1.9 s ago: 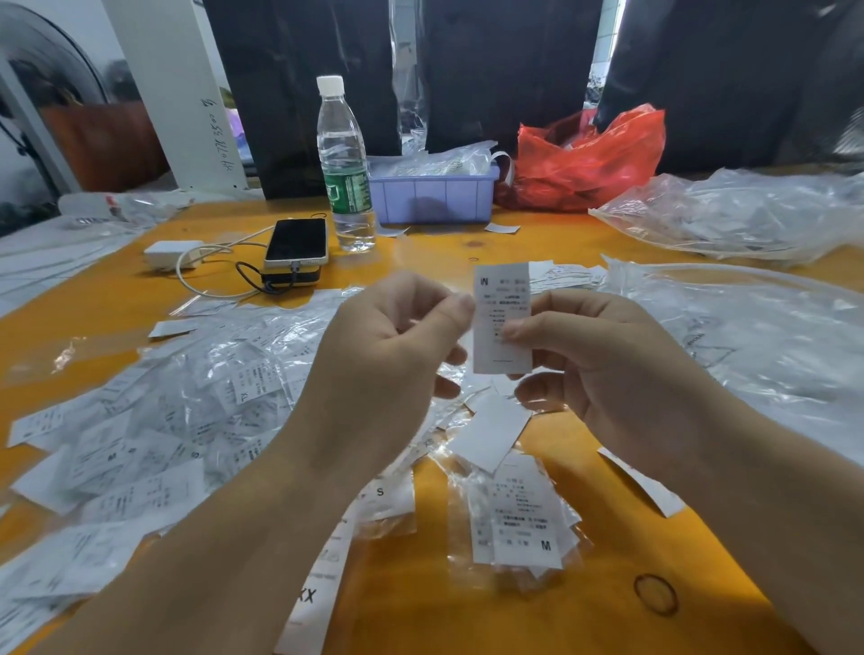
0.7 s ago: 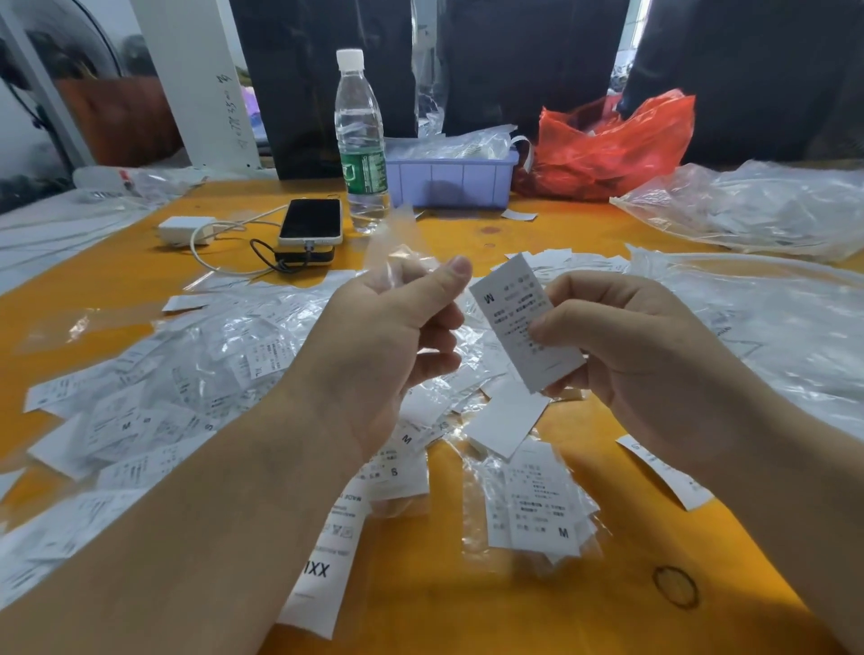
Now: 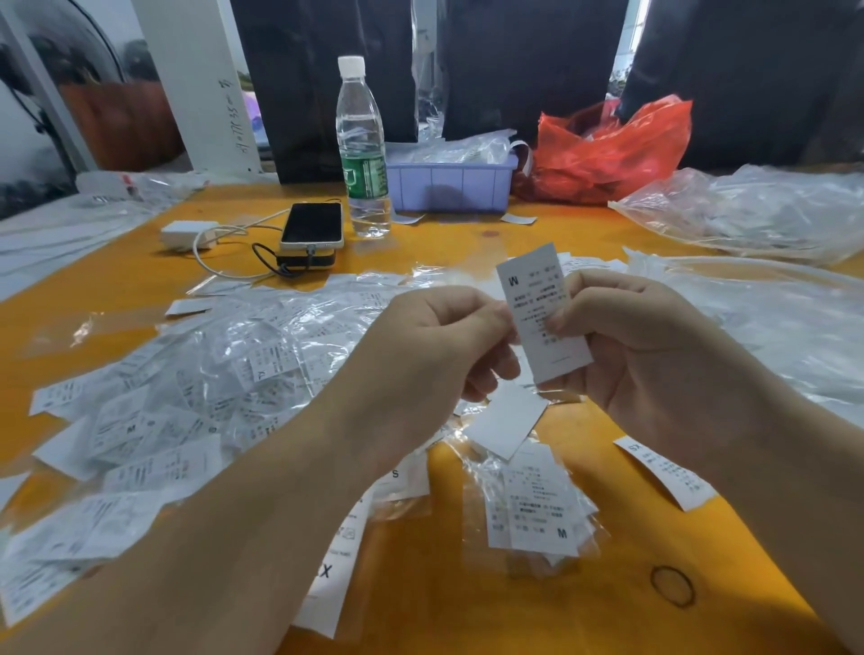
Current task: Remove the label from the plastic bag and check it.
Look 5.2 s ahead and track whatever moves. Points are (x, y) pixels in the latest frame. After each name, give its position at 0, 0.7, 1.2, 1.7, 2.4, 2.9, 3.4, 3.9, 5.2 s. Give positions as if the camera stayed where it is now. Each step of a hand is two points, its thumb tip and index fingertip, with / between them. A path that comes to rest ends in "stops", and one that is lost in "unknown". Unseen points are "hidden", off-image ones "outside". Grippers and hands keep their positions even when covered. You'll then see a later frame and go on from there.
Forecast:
white size M label: (544, 313) (532, 304) (537, 305) (536, 310) (560, 286) (566, 299) (564, 319) (564, 309) (566, 294)
small clear plastic bag: (489, 338) (490, 342) (491, 346) (472, 325) (487, 359) (492, 379) (491, 373) (489, 371) (490, 365)
left hand: (498, 305)/(526, 340) (541, 352)/(529, 367) (488, 297)/(500, 316) (478, 279)/(459, 299) (486, 301)/(493, 313) (506, 321)/(504, 335) (504, 304)/(515, 333) (507, 305)/(513, 331) (514, 315)/(509, 330)
right hand: (553, 334)/(553, 321) (537, 327)/(548, 332) (543, 328)/(554, 332) (535, 329)/(543, 336) (574, 298)/(548, 291) (588, 302)/(550, 297) (567, 307)/(537, 320) (572, 305)/(543, 306) (568, 291)/(563, 291)

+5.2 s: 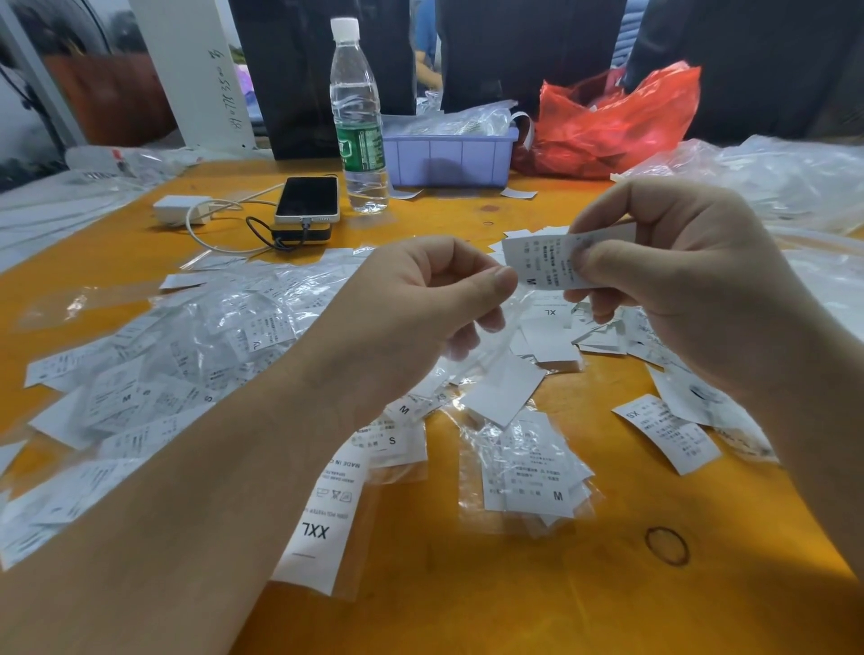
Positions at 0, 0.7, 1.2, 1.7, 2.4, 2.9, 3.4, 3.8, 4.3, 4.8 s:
white size M label: (567, 258) (557, 271) (551, 287) (552, 274) (546, 288) (580, 231) (556, 270) (565, 260) (575, 249) (570, 248)
small clear plastic bag: (489, 331) (484, 334) (486, 348) (493, 341) (494, 332) (504, 304) (491, 325) (483, 312) (486, 304) (478, 307)
left hand: (513, 279)/(508, 294) (514, 277)/(509, 294) (518, 287)/(511, 309) (525, 287)/(512, 301) (548, 292)/(530, 281) (500, 285)/(504, 303) (495, 284)/(503, 306) (486, 272)/(498, 314) (501, 265)/(491, 319) (515, 268)/(495, 302)
right hand: (570, 256)/(564, 254) (561, 263)/(556, 262) (562, 280)/(550, 285) (574, 270)/(542, 273) (526, 315)/(516, 316) (562, 260)/(565, 223) (543, 310)/(532, 277) (550, 284)/(534, 242) (556, 278)/(544, 236) (566, 278)/(544, 237)

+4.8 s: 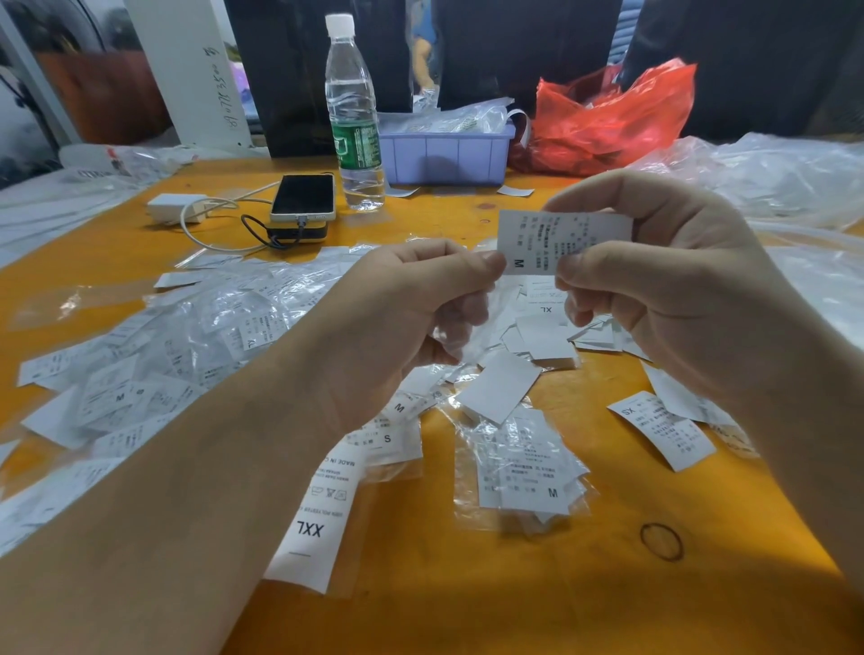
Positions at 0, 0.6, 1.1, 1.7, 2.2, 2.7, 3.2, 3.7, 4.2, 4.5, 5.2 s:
white size M label: (564, 244) (560, 258) (550, 285) (527, 282) (531, 253) (492, 281) (484, 289) (474, 295) (480, 315) (470, 312) (520, 452)
small clear plastic bag: (473, 304) (475, 295) (485, 300) (484, 304) (476, 300) (484, 294) (480, 296) (474, 299) (480, 318) (471, 318) (512, 440)
left hand: (509, 265)/(489, 299) (499, 245)/(500, 273) (527, 255)/(519, 286) (503, 247)/(514, 293) (497, 250)/(518, 277) (495, 246)/(522, 277) (494, 245)/(520, 275) (485, 255)/(514, 282) (497, 265)/(511, 296) (487, 251)/(515, 282) (427, 290)/(410, 255)
right hand: (560, 275)/(538, 234) (556, 287)/(530, 264) (516, 282)/(520, 293) (520, 282)/(523, 283) (532, 262)/(526, 262) (530, 273)/(526, 291) (536, 257)/(535, 268) (519, 269)/(515, 279) (519, 282)/(509, 287) (517, 284)/(500, 285) (490, 393)/(472, 375)

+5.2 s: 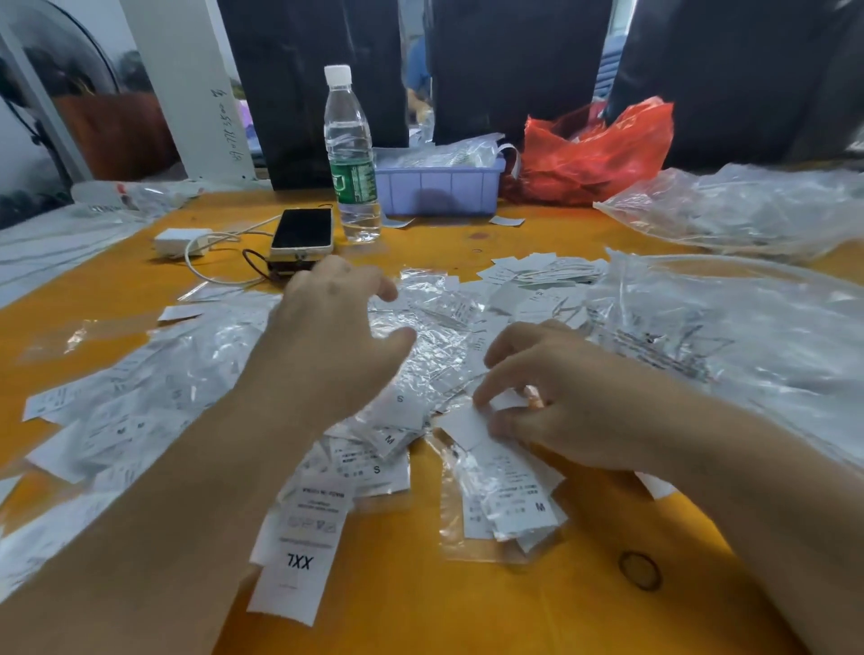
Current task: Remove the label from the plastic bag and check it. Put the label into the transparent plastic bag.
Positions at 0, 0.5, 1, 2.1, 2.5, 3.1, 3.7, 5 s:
white size XL label: (478, 420) (484, 404) (486, 340) (556, 342) (643, 376) (570, 297) (455, 309) (509, 294)
small clear plastic bag: hidden hidden hidden hidden hidden (669, 311) (476, 321) (483, 323)
left hand: (415, 324)/(399, 290) (519, 472)/(515, 333) (485, 327)/(487, 338) (561, 321)/(567, 321) (629, 355)/(644, 371) (559, 294)/(572, 258) (454, 280)/(485, 293) (494, 313)/(490, 325)
right hand: (476, 422)/(460, 405) (479, 404)/(479, 381) (482, 322)/(479, 335) (635, 310)/(593, 281) (781, 424)/(778, 413) (664, 324)/(667, 281) (495, 325)/(498, 254) (503, 302)/(492, 306)

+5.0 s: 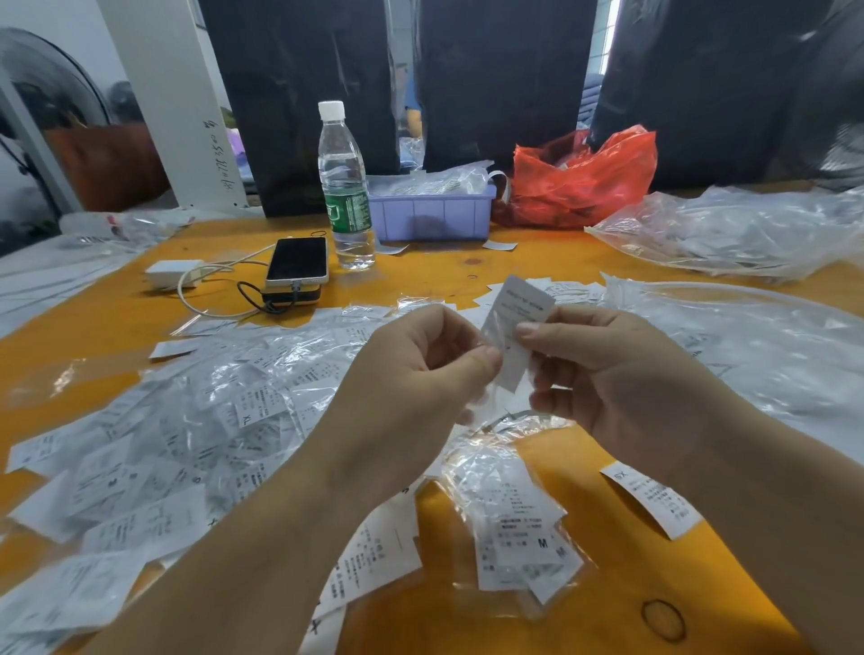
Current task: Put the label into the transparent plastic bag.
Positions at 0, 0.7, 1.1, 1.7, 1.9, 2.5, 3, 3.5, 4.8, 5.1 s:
white size XL label: (514, 332) (508, 319) (519, 333) (539, 307) (527, 315) (534, 300) (550, 305) (546, 308) (551, 301) (559, 296)
small clear plastic bag: (489, 362) (446, 317) (463, 322) (465, 320) (455, 344) (451, 341) (451, 334) (446, 326) (453, 327) (455, 325)
left hand: (500, 351)/(496, 364) (464, 300)/(442, 316) (484, 321)/(451, 330) (496, 335)/(469, 290) (503, 358)/(502, 318) (473, 322)/(469, 316) (479, 324)/(466, 306) (466, 304)/(456, 311) (480, 322)/(466, 312) (481, 323)/(461, 308)
right hand: (507, 337)/(497, 344) (518, 324)/(483, 321) (498, 359)/(475, 346) (513, 333)/(517, 313) (497, 348)/(502, 326) (512, 327)/(506, 312) (518, 323)/(522, 313) (522, 336)/(517, 314) (523, 320)/(527, 309) (527, 315)/(531, 300)

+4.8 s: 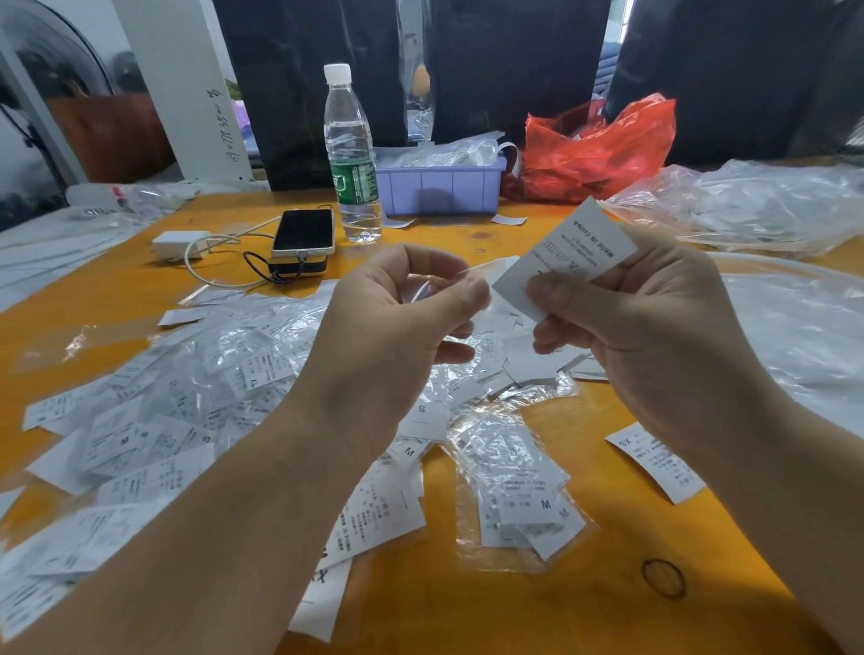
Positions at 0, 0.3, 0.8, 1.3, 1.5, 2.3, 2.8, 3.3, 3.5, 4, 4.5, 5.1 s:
white size XL label: (563, 263) (571, 259) (555, 274) (564, 277) (553, 279) (572, 271) (579, 256) (577, 264) (577, 261) (570, 269) (546, 267) (524, 275)
small clear plastic bag: (462, 290) (463, 288) (453, 289) (451, 287) (453, 294) (494, 315) (496, 312) (485, 317) (482, 315) (484, 321) (470, 319) (479, 333)
left hand: (489, 285)/(475, 274) (491, 286)/(470, 270) (489, 284)/(468, 269) (491, 281)/(464, 271) (492, 287)/(467, 284) (508, 300)/(505, 321) (525, 312)/(508, 333) (531, 328)/(521, 332) (537, 325)/(521, 326) (522, 317)/(519, 329) (501, 310)/(503, 322) (520, 324)/(517, 314)
right hand: (533, 283)/(538, 271) (537, 279)/(542, 263) (519, 290)/(529, 280) (524, 300)/(519, 289) (514, 306)/(506, 296) (514, 317)/(529, 317) (520, 301)/(526, 298) (528, 314)/(514, 310) (537, 319)/(514, 315) (517, 329)/(511, 322) (538, 294)/(506, 290) (522, 304)/(496, 305)

